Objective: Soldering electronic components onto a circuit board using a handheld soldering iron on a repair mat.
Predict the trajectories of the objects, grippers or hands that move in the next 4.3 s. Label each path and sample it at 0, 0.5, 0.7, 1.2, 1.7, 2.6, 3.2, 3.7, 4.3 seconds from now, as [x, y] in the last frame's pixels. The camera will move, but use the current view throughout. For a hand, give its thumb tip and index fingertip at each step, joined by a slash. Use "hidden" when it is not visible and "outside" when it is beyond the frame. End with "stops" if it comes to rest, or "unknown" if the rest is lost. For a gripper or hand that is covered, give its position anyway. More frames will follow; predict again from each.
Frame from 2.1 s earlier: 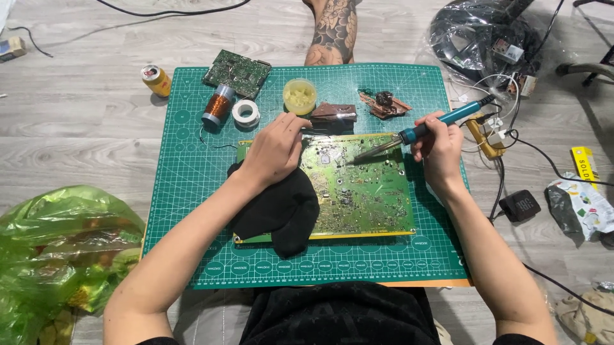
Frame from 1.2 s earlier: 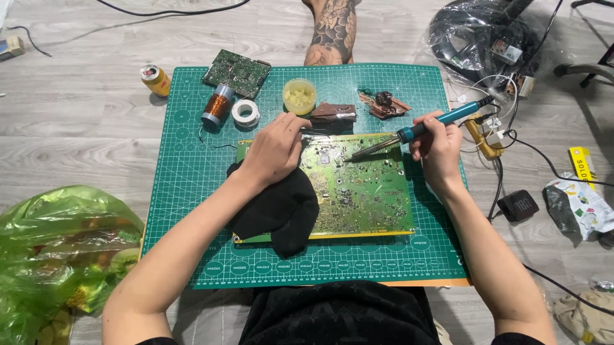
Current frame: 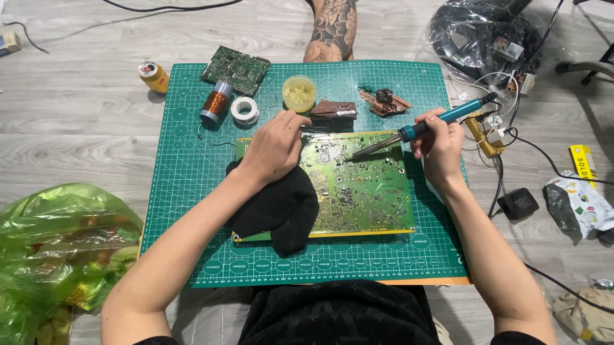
teal-handled soldering iron: [421, 127] [422, 128] [422, 128] [423, 128] [422, 128] [427, 123] [439, 120] stops
left hand: [297, 130]/[310, 124] [297, 130]/[309, 124] [298, 130]/[309, 123] [298, 131]/[310, 125] [298, 130]/[310, 123] [307, 110]/[312, 105] [314, 105]/[321, 102] [314, 106]/[326, 102] [316, 107]/[326, 101]
right hand: [431, 115]/[418, 121] [432, 115]/[418, 121] [432, 115]/[419, 120] [434, 115]/[422, 121] [433, 115]/[420, 121] [441, 110]/[426, 116] [455, 106]/[439, 111] stops

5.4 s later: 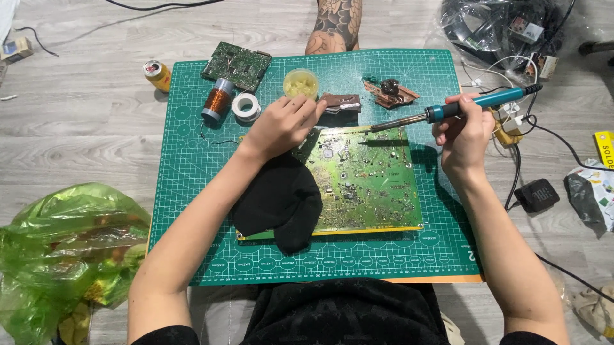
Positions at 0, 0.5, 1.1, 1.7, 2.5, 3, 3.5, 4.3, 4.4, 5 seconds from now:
left hand: [319, 105]/[317, 105] [318, 106]/[318, 105] [315, 108]/[321, 101] [318, 105]/[319, 103] [318, 104]/[315, 108] [317, 95]/[321, 98] [320, 87]/[323, 95] [315, 110]/[322, 106] [316, 111]/[322, 106] [319, 114]/[320, 106]

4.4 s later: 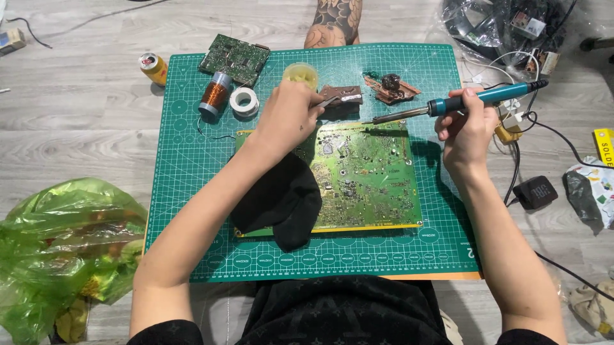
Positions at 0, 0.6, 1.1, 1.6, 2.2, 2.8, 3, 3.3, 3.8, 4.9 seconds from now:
metal tweezers: [323, 103] [326, 103] [328, 102] [332, 104] [331, 101] [326, 130] [325, 138] [331, 141] [340, 155] [335, 143]
small silver strip component: [351, 98] [351, 98] [351, 98] [352, 97] [352, 94] [350, 127] [349, 132] [353, 135] [362, 150] [348, 138]
left hand: [316, 107]/[323, 103] [319, 111]/[320, 102] [321, 108]/[320, 103] [325, 113]/[326, 108] [324, 108]/[324, 105] [317, 132]/[321, 130] [312, 132]/[319, 131] [315, 134]/[325, 136] [325, 150]/[331, 150] [319, 138]/[329, 138]
right hand: [472, 88]/[453, 93] [475, 88]/[455, 93] [476, 88]/[457, 93] [475, 88]/[456, 93] [475, 87]/[457, 92] [488, 90]/[466, 95] [487, 91]/[465, 99] [487, 90]/[464, 99] [489, 88]/[467, 99] [478, 90]/[454, 99]

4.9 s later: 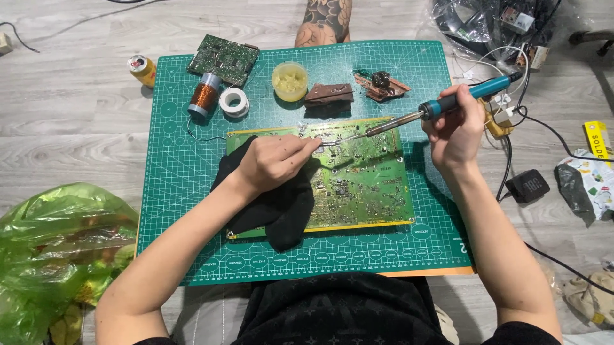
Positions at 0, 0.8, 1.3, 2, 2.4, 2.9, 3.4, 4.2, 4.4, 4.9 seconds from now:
metal tweezers: [327, 144] [326, 145] [328, 144] [324, 150] [316, 149] [316, 156] [324, 152] [334, 158] stops
small silver strip component: [339, 139] [338, 141] [339, 141] [335, 146] [330, 150] [331, 149] [340, 145] [352, 152] [349, 144] [350, 147]
left hand: [310, 139]/[321, 139] [312, 138]/[316, 143] [317, 139]/[314, 145] [316, 146]/[316, 149] [307, 151]/[304, 149] [303, 158]/[300, 158] [314, 150]/[316, 150] [326, 153]/[324, 154] stops

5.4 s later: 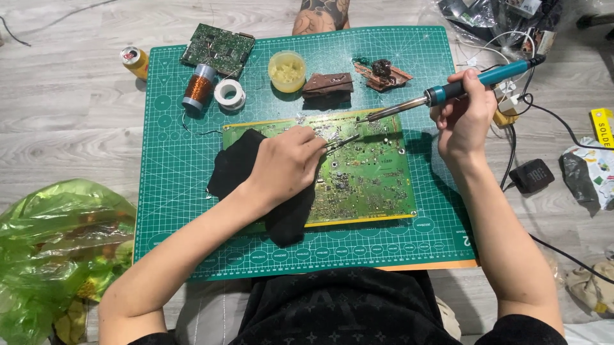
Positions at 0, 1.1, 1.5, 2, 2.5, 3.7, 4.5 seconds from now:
right hand: [475, 71]/[452, 80] [465, 74]/[443, 84] stops

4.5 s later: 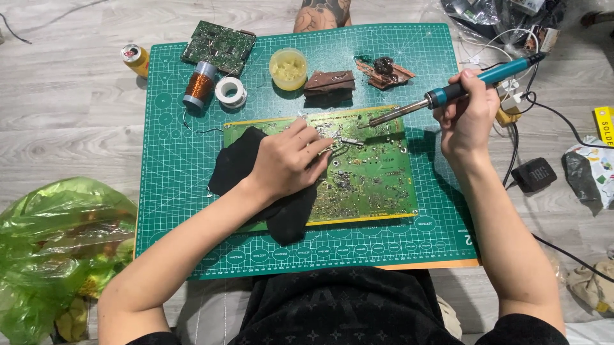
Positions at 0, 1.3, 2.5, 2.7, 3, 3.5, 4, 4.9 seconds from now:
teal-handled soldering iron: [449, 93] [440, 97] [433, 97] [435, 96] stops
metal tweezers: [336, 145] [337, 137] [342, 143] [341, 143] [341, 143] [341, 141] [342, 137] [342, 132]
left hand: [329, 144]/[328, 142] [327, 137]/[331, 133] [331, 137]/[332, 140] [331, 137]/[333, 140] [331, 137]/[333, 141] [329, 136]/[332, 136] [328, 131]/[337, 131] [326, 129]/[333, 132]
right hand: [471, 73]/[454, 85] [460, 73]/[443, 86] [447, 75]/[435, 88] [449, 73]/[437, 87] [450, 73]/[437, 87] [459, 74]/[445, 87] stops

